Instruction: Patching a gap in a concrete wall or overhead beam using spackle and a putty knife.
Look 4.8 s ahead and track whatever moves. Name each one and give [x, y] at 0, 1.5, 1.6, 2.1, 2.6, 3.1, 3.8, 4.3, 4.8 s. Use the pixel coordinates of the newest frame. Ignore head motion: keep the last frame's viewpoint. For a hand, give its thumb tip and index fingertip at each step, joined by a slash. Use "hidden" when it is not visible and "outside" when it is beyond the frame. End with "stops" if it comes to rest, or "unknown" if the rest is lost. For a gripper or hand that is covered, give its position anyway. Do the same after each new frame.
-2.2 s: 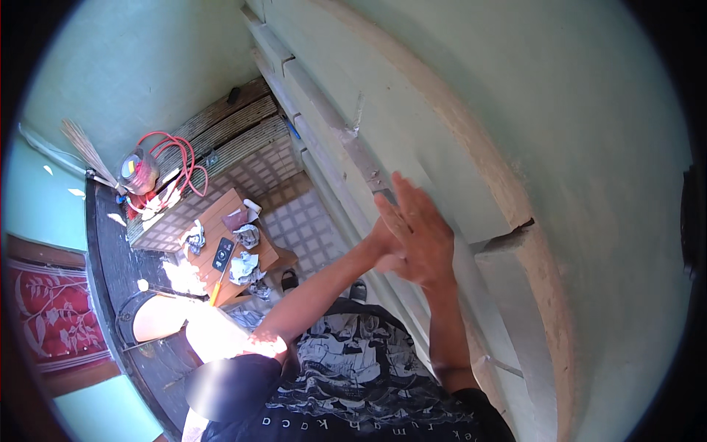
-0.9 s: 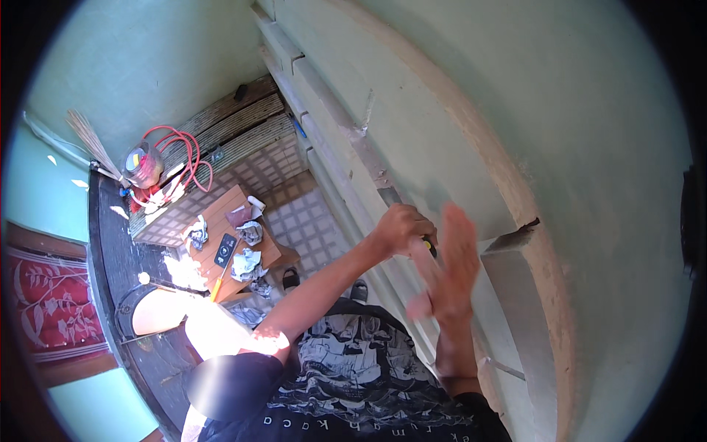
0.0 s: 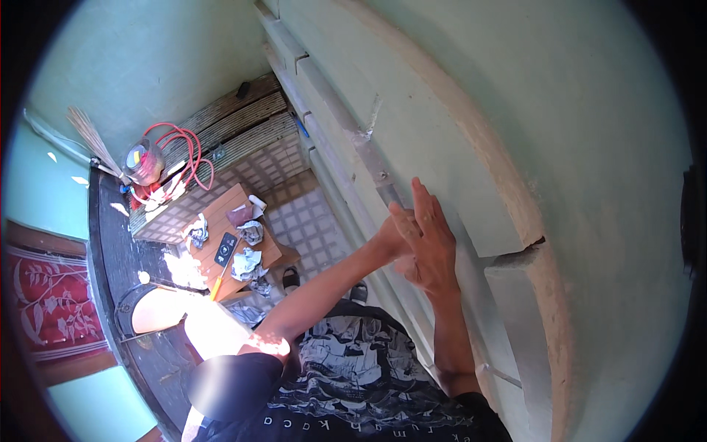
putty knife with black and yellow handle: [397, 206] [387, 207] [397, 214] [386, 205] [383, 201] [382, 197] [387, 201] stops
left hand: [428, 245]/[426, 233] [420, 248]/[420, 239] [421, 252]/[420, 242] [412, 241]/[418, 231] [417, 224]/[421, 213] [415, 229]/[418, 215] [417, 237]/[420, 222] [416, 230]/[419, 218] [414, 239]/[426, 211]
right hand: [401, 286]/[390, 220] [380, 266]/[378, 206] [399, 303]/[404, 242] [375, 288]/[372, 230] [367, 313]/[370, 228] [360, 262]/[373, 191] [376, 282]/[398, 188] [356, 249]/[379, 184] [362, 277]/[385, 198]

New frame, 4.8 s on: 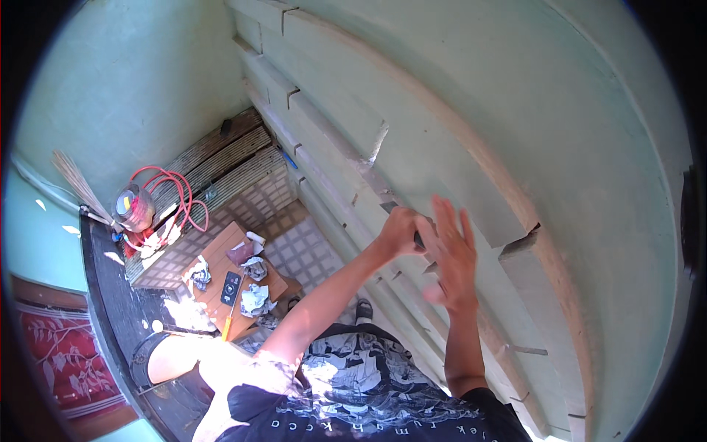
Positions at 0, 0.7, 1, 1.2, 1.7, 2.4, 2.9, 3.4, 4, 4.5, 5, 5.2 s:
putty knife with black and yellow handle: [399, 217] [404, 225] [414, 250] [425, 261] [439, 269] [461, 282] [482, 287] [492, 308] [468, 302] [449, 260] [435, 259] [441, 261]
left hand: [425, 249]/[431, 223] [431, 247]/[425, 241] [437, 274]/[429, 268] [441, 291]/[440, 280] [438, 295]/[447, 277] [402, 247]/[407, 214] [376, 281]/[393, 251] [410, 271]/[426, 240] [333, 307]/[335, 296] [340, 299]/[342, 286] [376, 275]/[382, 262] [382, 270]/[387, 255]
right hand: [408, 287]/[417, 218] [434, 267]/[434, 241] [449, 293]/[449, 279] [456, 299]/[461, 285] [444, 288]/[446, 284] [467, 293]/[468, 298] [493, 304]/[494, 307] [505, 325]/[504, 325] [493, 316]/[475, 323] [483, 271]/[462, 280] [461, 268]/[444, 282] [467, 264]/[452, 281]

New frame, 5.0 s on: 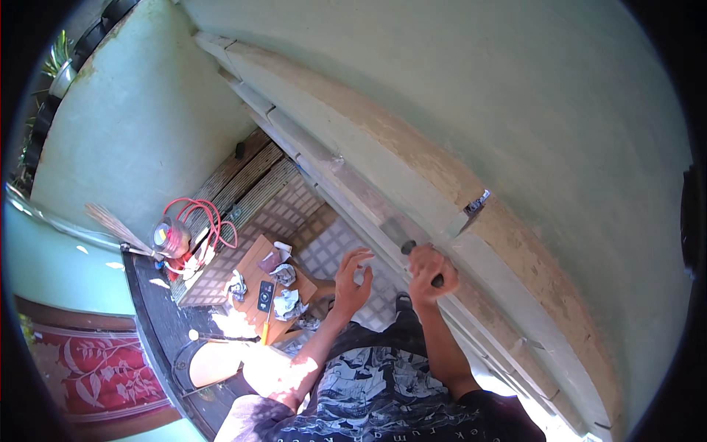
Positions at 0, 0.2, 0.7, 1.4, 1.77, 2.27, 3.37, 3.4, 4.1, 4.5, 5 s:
left hand: [367, 270]/[370, 256] [372, 264]/[372, 249] [386, 246]/[391, 233] [388, 245]/[394, 233] [386, 248]/[396, 236] [382, 232]/[387, 246] [382, 223]/[379, 239] stops
right hand: [438, 255]/[425, 272] [447, 249]/[435, 269] [446, 248]/[435, 271] [438, 264]/[433, 277] [418, 277]/[414, 247] [424, 273]/[408, 243] [422, 260]/[403, 231] [422, 262]/[404, 232] [412, 268]/[421, 250] [410, 256]/[420, 240] [408, 260]/[418, 242]

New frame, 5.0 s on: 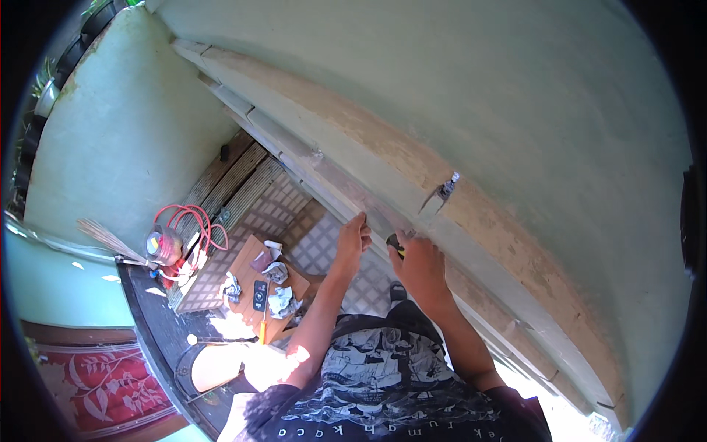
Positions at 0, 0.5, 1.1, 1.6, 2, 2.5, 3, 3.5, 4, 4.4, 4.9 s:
putty knife with black and yellow handle: [392, 239] [376, 222] [369, 216] [361, 206] [366, 213] [359, 205] [362, 211] stops
left hand: [360, 214]/[361, 230] [347, 199]/[353, 213] [340, 195]/[350, 209] [335, 189]/[342, 203] [337, 195]/[345, 209] [332, 188]/[341, 202] [335, 195]/[344, 209] [334, 196]/[343, 211] [331, 190]/[340, 206] stops
right hand: [390, 249]/[400, 230] [376, 233]/[386, 214] [366, 224]/[376, 219] [360, 214]/[370, 210] [363, 220]/[374, 214] [358, 215]/[370, 212] [361, 220]/[373, 217] stops

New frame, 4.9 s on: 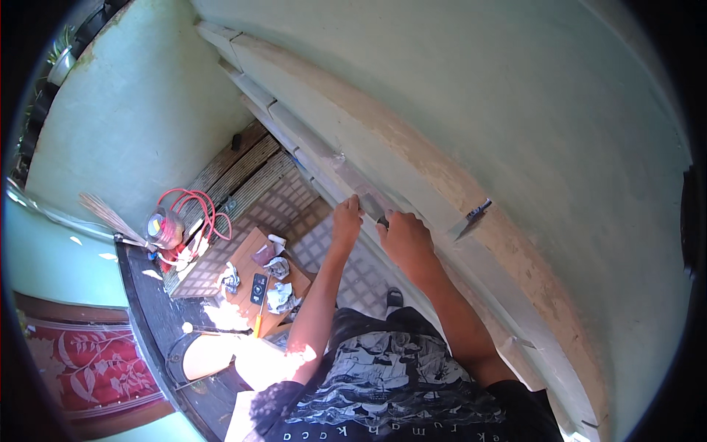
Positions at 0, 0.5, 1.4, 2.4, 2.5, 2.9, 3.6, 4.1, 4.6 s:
putty knife with black and yellow handle: [382, 219] [378, 213] [391, 217] [421, 308] [423, 309] [419, 313] [418, 319] [418, 286] [424, 260]
left hand: [352, 193]/[361, 209] [353, 188]/[361, 204] [370, 196]/[367, 210] [353, 213]/[365, 177] [365, 227]/[378, 190] [365, 265]/[384, 241] [405, 275]/[422, 252] [348, 267]/[355, 254] [353, 263]/[364, 249]
right hand: [379, 227]/[389, 223] [379, 222]/[390, 217] [385, 229]/[398, 221] [415, 317]/[422, 307] [418, 318]/[424, 309] [426, 327]/[419, 309] [430, 328]/[421, 319] [421, 304]/[419, 282] [425, 272]/[429, 253]

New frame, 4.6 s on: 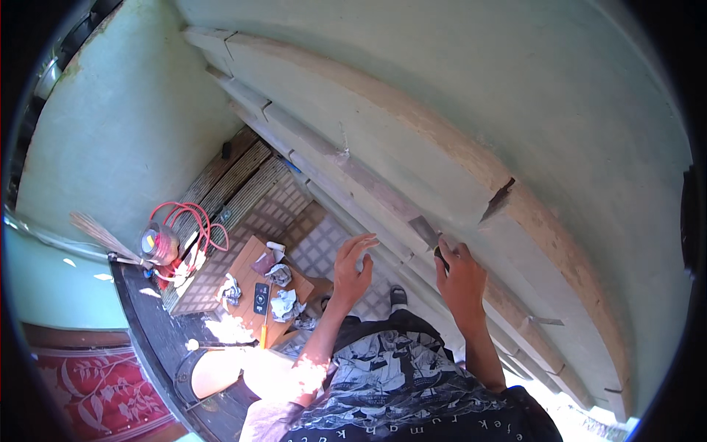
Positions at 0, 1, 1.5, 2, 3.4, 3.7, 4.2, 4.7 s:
putty knife with black and yellow handle: [437, 250] [464, 282] [430, 254] [419, 239] [421, 228] [410, 228] [404, 217] [400, 213]
left hand: [365, 260]/[375, 245] [407, 272]/[427, 258] [371, 271]/[381, 254] [375, 234]/[379, 234] [419, 237]/[427, 218] [426, 251]/[430, 237] [419, 243]/[419, 232] [423, 243]/[418, 230]
right hand: [439, 262]/[442, 242] [468, 298]/[472, 278] [436, 262]/[433, 244] [422, 249]/[419, 232] [437, 229]/[435, 229] [434, 238]/[440, 235] [408, 251]/[409, 243] [401, 252]/[408, 235]

